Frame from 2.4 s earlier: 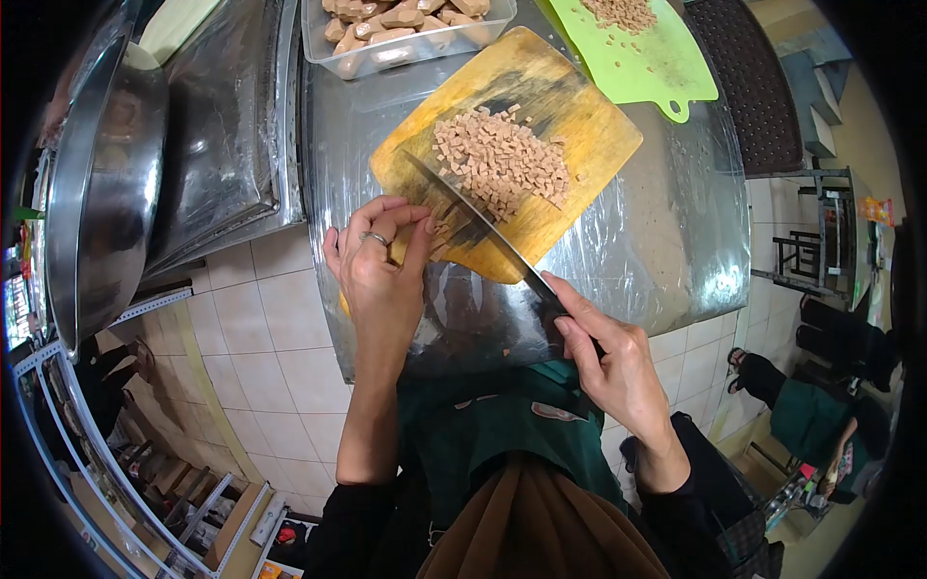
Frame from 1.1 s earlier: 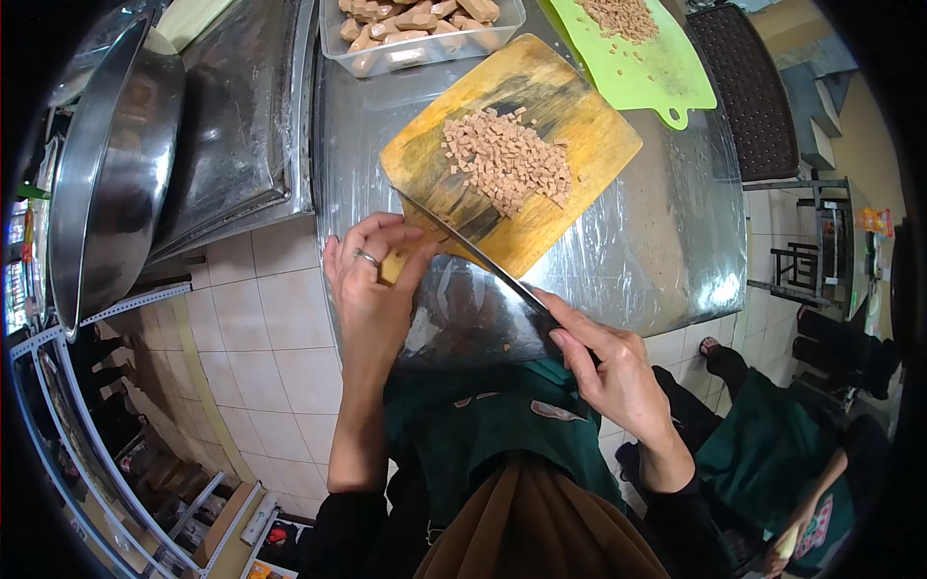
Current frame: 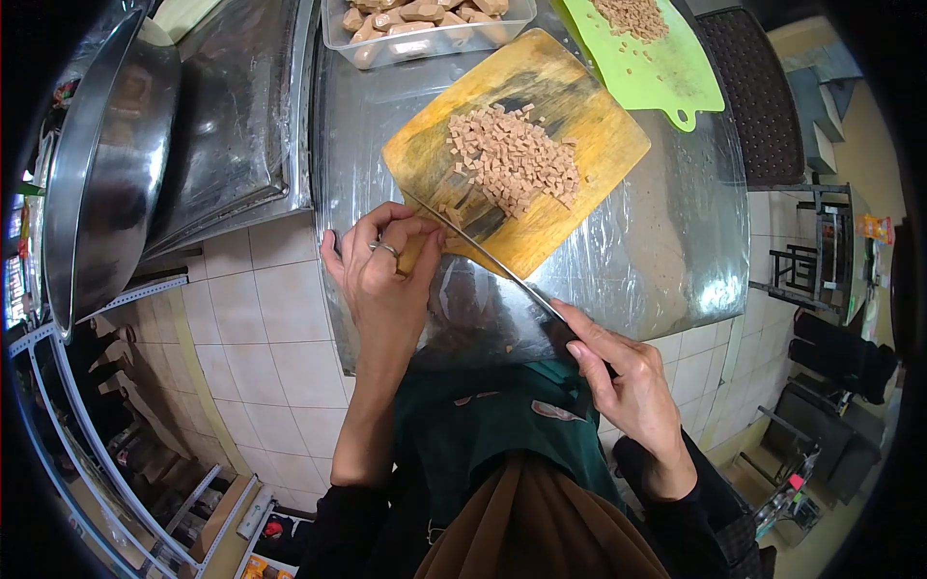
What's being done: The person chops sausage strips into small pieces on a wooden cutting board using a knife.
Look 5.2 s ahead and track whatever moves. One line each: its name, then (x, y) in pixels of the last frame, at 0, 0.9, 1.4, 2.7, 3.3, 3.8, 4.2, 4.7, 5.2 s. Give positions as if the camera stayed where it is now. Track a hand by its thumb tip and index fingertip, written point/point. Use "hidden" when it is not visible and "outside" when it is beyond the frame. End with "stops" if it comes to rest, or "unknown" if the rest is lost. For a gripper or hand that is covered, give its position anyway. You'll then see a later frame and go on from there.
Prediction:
large black-handled kitchen knife: (504, 271) (513, 263) (517, 281) (500, 234) (508, 224) (563, 220) (565, 243) (562, 258) (554, 252)
bunch of sausage strips: (439, 226) (440, 231) (450, 231) (458, 219) hidden hidden hidden hidden hidden
left hand: (434, 240)/(427, 229) (438, 243)/(432, 229) (451, 251)/(444, 240) (453, 238)/(447, 226) (455, 237)/(448, 228) (462, 192)/(457, 179) (471, 205)/(471, 195) (449, 205)/(440, 198) (447, 224)/(438, 214)
right hand: (573, 350)/(560, 302) (581, 345)/(567, 298) (574, 365)/(566, 319) (560, 317)/(550, 264) (564, 310)/(556, 255) (614, 322)/(610, 276) (610, 333)/(608, 287) (607, 348)/(604, 301) (606, 329)/(598, 284)

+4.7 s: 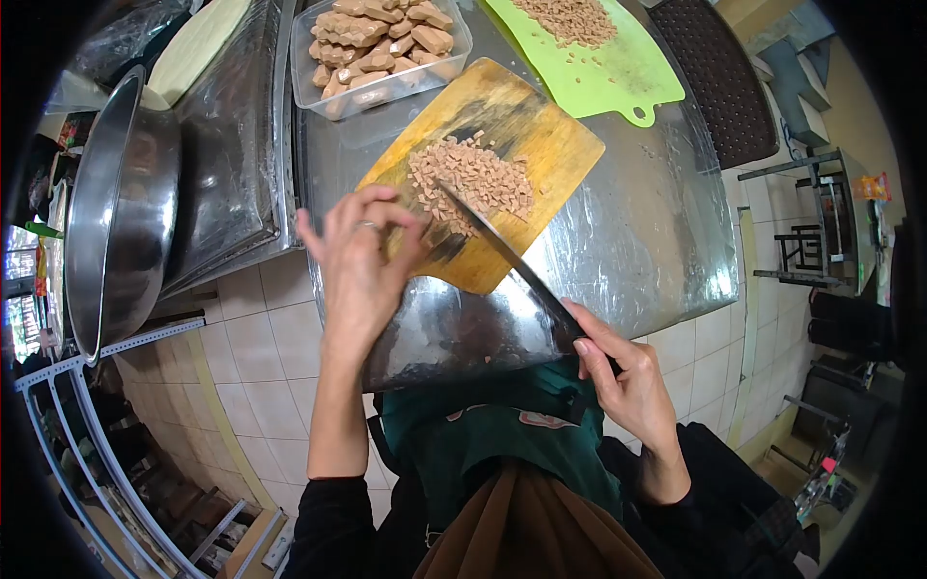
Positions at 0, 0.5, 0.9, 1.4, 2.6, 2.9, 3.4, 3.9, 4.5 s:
large black-handled kitchen knife: (521, 268) (512, 263) (485, 284) (478, 283) (526, 227) (539, 264) (551, 283) (599, 215) (656, 161)
left hand: (412, 232)/(403, 227) (416, 250)/(408, 242) (416, 257)/(405, 247) (416, 257)/(408, 245) (451, 209)/(436, 201) (494, 252)/(435, 200) (495, 192)/(456, 138) (421, 174)/(414, 166) (415, 291)/(370, 243)
right hand: (577, 348)/(567, 303) (572, 330)/(557, 287) (555, 356)/(539, 308) (542, 354)/(524, 301) (574, 303)/(573, 257) (572, 317)/(584, 269) (583, 333)/(596, 285) (636, 302)/(658, 256) (672, 225)/(688, 198)

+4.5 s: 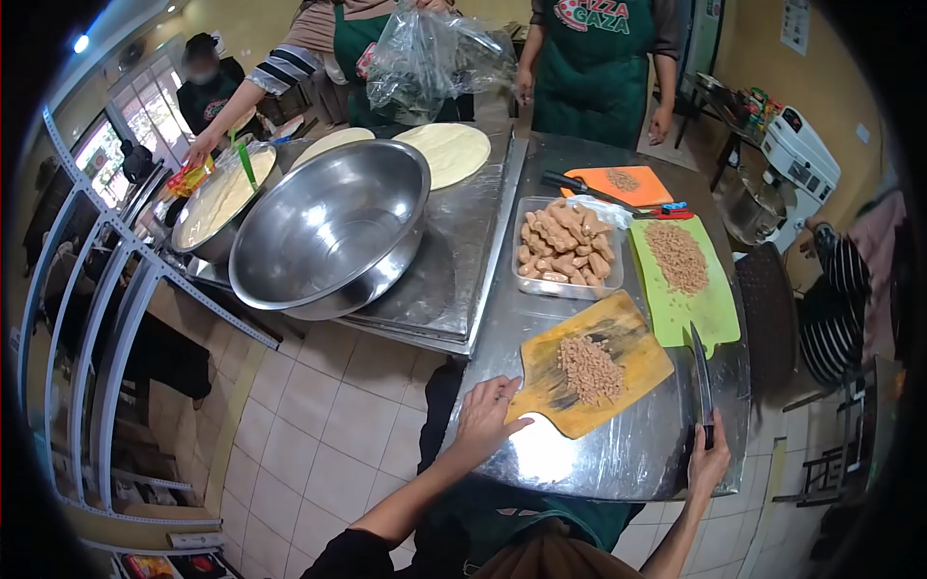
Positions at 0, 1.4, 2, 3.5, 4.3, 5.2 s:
large black-handled kitchen knife: (702, 382) (744, 399) (670, 399) (675, 416) (682, 417) (730, 325)
wooden cutting board with handle: (594, 366) (652, 411) (663, 343) (608, 409) stops
pile of diced sausage: (589, 369) (655, 412) (668, 343) (611, 412) stops
left hand: (528, 420)/(517, 378) (590, 466)/(584, 422) (618, 394)/(607, 353) (525, 405)/(528, 391) (555, 287)/(558, 272) (542, 462)/(530, 435)
right hand: (701, 426)/(717, 409) (722, 458)/(736, 438) (685, 460)/(694, 433) (677, 464)/(689, 442) (679, 467)/(692, 444) (724, 373)/(728, 363)

